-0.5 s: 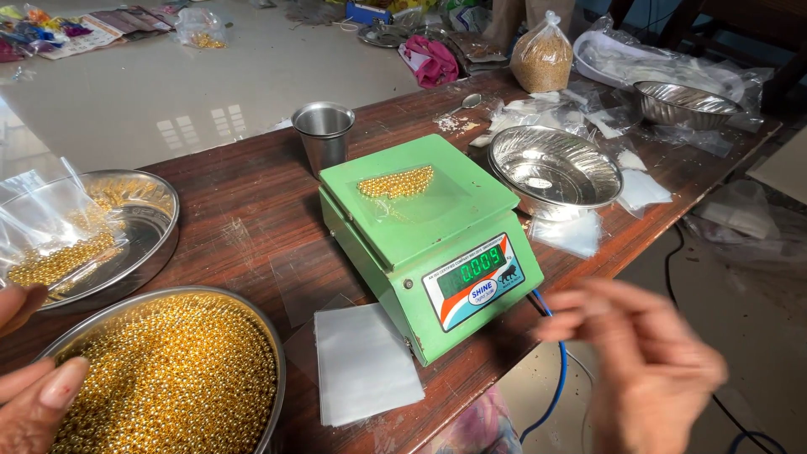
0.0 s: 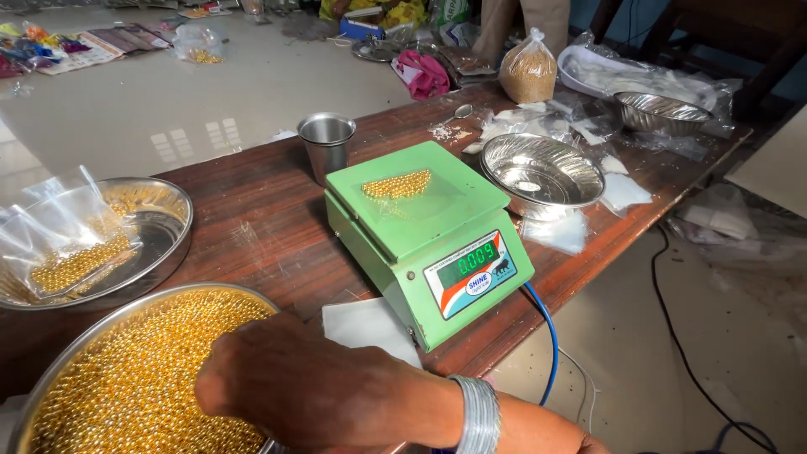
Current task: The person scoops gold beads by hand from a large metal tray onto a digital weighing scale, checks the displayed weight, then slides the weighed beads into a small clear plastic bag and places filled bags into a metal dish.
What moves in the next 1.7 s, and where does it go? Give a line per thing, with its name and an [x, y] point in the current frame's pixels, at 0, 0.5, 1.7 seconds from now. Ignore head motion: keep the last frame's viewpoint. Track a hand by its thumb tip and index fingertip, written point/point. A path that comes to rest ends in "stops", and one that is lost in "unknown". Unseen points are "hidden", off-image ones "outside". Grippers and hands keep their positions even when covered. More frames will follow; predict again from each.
small clear bag of gold beads: [406, 194] [406, 194] [422, 199]
right hand: [242, 436]/[255, 399] [255, 386]/[260, 377] [508, 374]/[495, 373]

